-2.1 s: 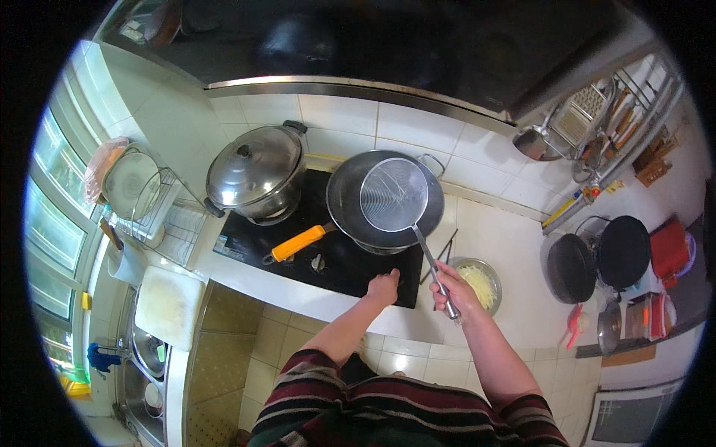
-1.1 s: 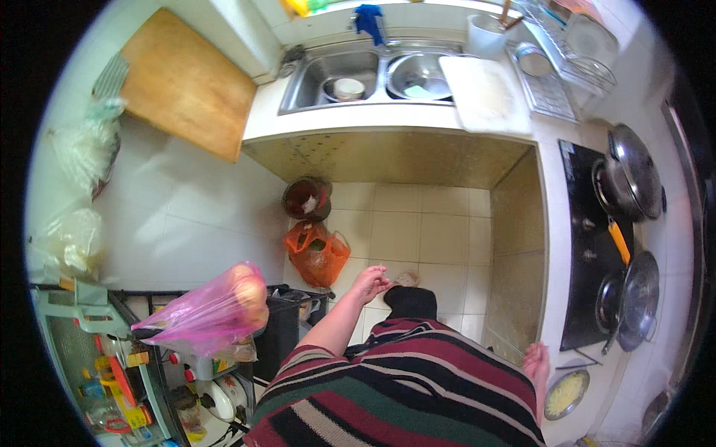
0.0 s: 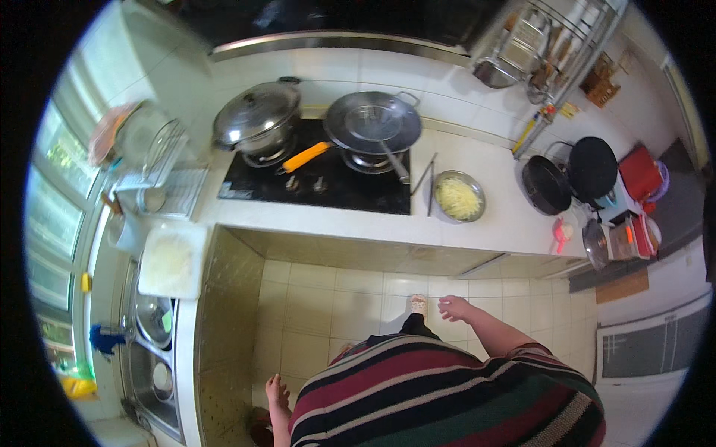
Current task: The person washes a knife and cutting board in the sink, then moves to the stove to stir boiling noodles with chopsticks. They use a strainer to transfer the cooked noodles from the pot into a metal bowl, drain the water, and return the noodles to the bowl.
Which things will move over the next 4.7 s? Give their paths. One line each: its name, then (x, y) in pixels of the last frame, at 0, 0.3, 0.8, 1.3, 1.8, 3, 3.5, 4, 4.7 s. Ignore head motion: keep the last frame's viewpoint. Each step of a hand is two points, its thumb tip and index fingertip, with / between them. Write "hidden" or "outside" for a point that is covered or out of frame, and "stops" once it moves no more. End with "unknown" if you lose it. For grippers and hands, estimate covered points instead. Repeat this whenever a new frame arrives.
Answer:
wire skimmer strainer with metal handle: (373, 126) (373, 126) (373, 126) (373, 126) (373, 126) (373, 126) (361, 121) (413, 67) (171, 330)
round metal bowl: (459, 197) (459, 197) (459, 197) (458, 198) (472, 184) (409, 229) (356, 303) (278, 342) (157, 409)
pile of pale yellow noodle-like shreds: (458, 198) (458, 198) (458, 198) (459, 197) (473, 184) (405, 228) (354, 302) (278, 339) (158, 408)
left hand: (276, 375)/(272, 374) (330, 310)/(326, 307) (417, 212)/(407, 208) (432, 222)/(428, 216) (445, 208)/(442, 199) (392, 268)/(386, 263) (362, 346)/(353, 341) (295, 369)/(290, 364) (191, 426)/(185, 425)
right hand: (438, 306)/(439, 302) (463, 265)/(460, 267) (477, 235)/(472, 233) (477, 218)/(474, 212) (493, 208)/(491, 199) (426, 181)/(416, 194) (399, 160)/(392, 160) (453, 129)/(447, 110) (205, 305)/(203, 308)

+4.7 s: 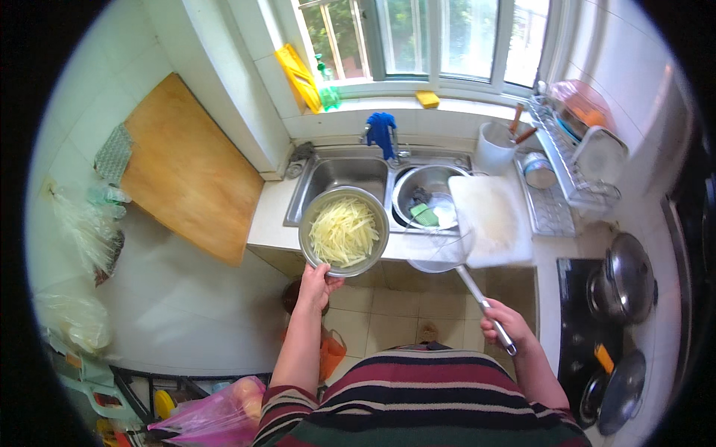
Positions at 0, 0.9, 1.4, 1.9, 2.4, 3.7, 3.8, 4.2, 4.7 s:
wire skimmer strainer with metal handle: (442, 250) (328, 166) (327, 149) (327, 144) stops
round metal bowl: (343, 231) (315, 155) (314, 136) (315, 132) (314, 130) (301, 121) (301, 120) (299, 115) (298, 113)
pile of pale yellow noodle-like shreds: (343, 231) (317, 165) (318, 148) (317, 141) (316, 137) (308, 135) stops
left hand: (328, 267)/(325, 255) (299, 180)/(295, 155) (300, 161)/(296, 137) (299, 158)/(297, 133) (299, 155)/(298, 131) (282, 146)/(281, 123) (282, 146)/(281, 123) (279, 140)/(277, 117) (278, 137)/(275, 113)
right hand: (489, 310)/(479, 299) (358, 193)/(354, 193) (360, 170)/(353, 172) (361, 165)/(355, 166) (362, 164)/(355, 165) (364, 166)/(354, 166) (364, 166)/(354, 166) (367, 166)/(357, 167) (372, 169)/(362, 169)

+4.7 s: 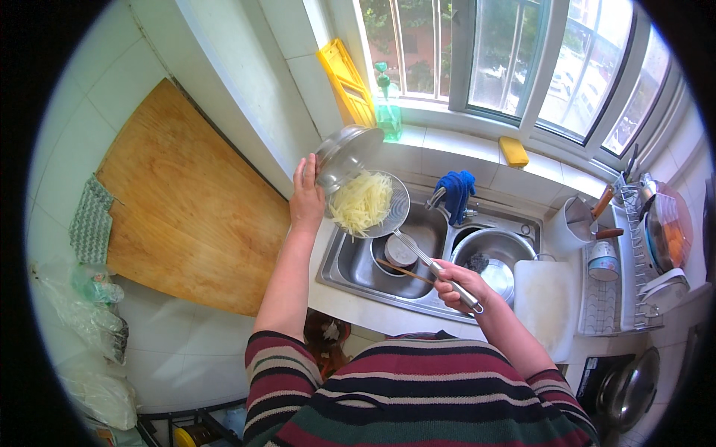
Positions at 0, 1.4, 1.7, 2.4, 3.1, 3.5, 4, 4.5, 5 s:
wire skimmer strainer with metal handle: (376, 207) (381, 213) (362, 145) (367, 178) (382, 219) (372, 198) (351, 205) (342, 202) (378, 222)
round metal bowl: (347, 158) (310, 175) (271, 225) (312, 267) (327, 261) (353, 218) (358, 203) (346, 200) (381, 222)
pile of pale yellow noodle-like shreds: (361, 202) (370, 208) (349, 137) (357, 174) (375, 216) (361, 200) (358, 206) (353, 204) (384, 223)
left hand: (315, 185)/(313, 154) (298, 214)/(291, 206) (269, 262)/(263, 255) (299, 292)/(297, 290) (314, 282)/(309, 279) (339, 239)/(329, 232) (344, 223)/(337, 219) (338, 221)/(331, 216) (355, 240)/(351, 226)
right hand: (443, 271)/(427, 263) (442, 272)/(428, 264) (460, 231)/(437, 215) (449, 248)/(431, 237) (446, 284)/(436, 272) (431, 279)/(427, 257) (425, 278)/(417, 252) (432, 276)/(417, 255) (467, 321)/(452, 301)

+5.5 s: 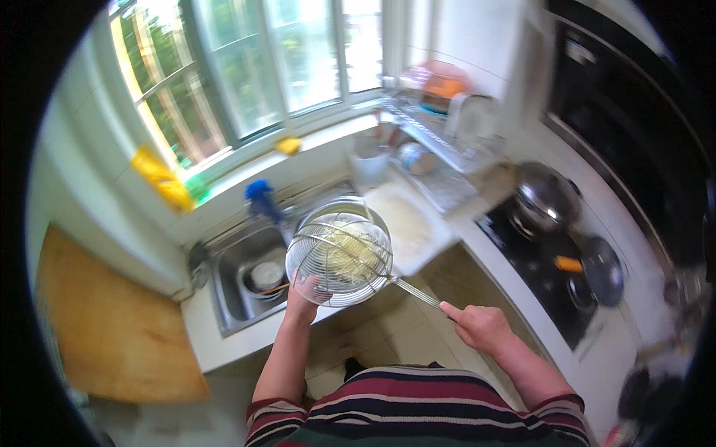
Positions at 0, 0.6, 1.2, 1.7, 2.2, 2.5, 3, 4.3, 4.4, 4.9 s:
wire skimmer strainer with metal handle: (341, 260) (560, 340) (631, 351) (628, 352) (621, 347) (613, 349) stops
round metal bowl: (341, 245) (551, 331) (591, 353) (586, 353) (601, 352) stops
pile of pale yellow noodle-like shreds: (348, 251) (547, 336) (586, 354) (583, 355) stops
left hand: (319, 278)/(314, 261) (534, 324)/(534, 316) (584, 348)/(584, 341) (580, 349)/(579, 342) (616, 340)/(616, 329) (614, 339)/(611, 330) (616, 339)/(612, 332) (609, 341)/(608, 336) stops
right hand: (461, 322)/(443, 306) (556, 438)/(566, 419) (596, 420)/(604, 409) (601, 420)/(606, 410) (597, 422)/(607, 409) (593, 425)/(606, 409) (595, 426)/(607, 409) (597, 417)/(606, 404) stops

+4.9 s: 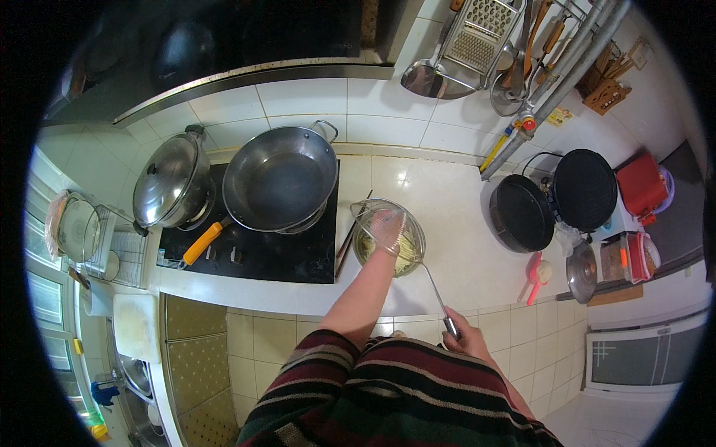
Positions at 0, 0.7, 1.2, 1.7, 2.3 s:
wire skimmer strainer with metal handle: (386, 231) (314, 177) (276, 172) (256, 161) (283, 161)
left hand: (399, 214)/(392, 213) (360, 307)/(360, 295) (280, 318)/(282, 304) (258, 295)/(256, 278) (268, 287)/(271, 272)
right hand: (446, 335)/(448, 309) (409, 267)/(394, 250) (289, 237)/(286, 233) (296, 243)/(296, 224) (308, 237)/(312, 220)

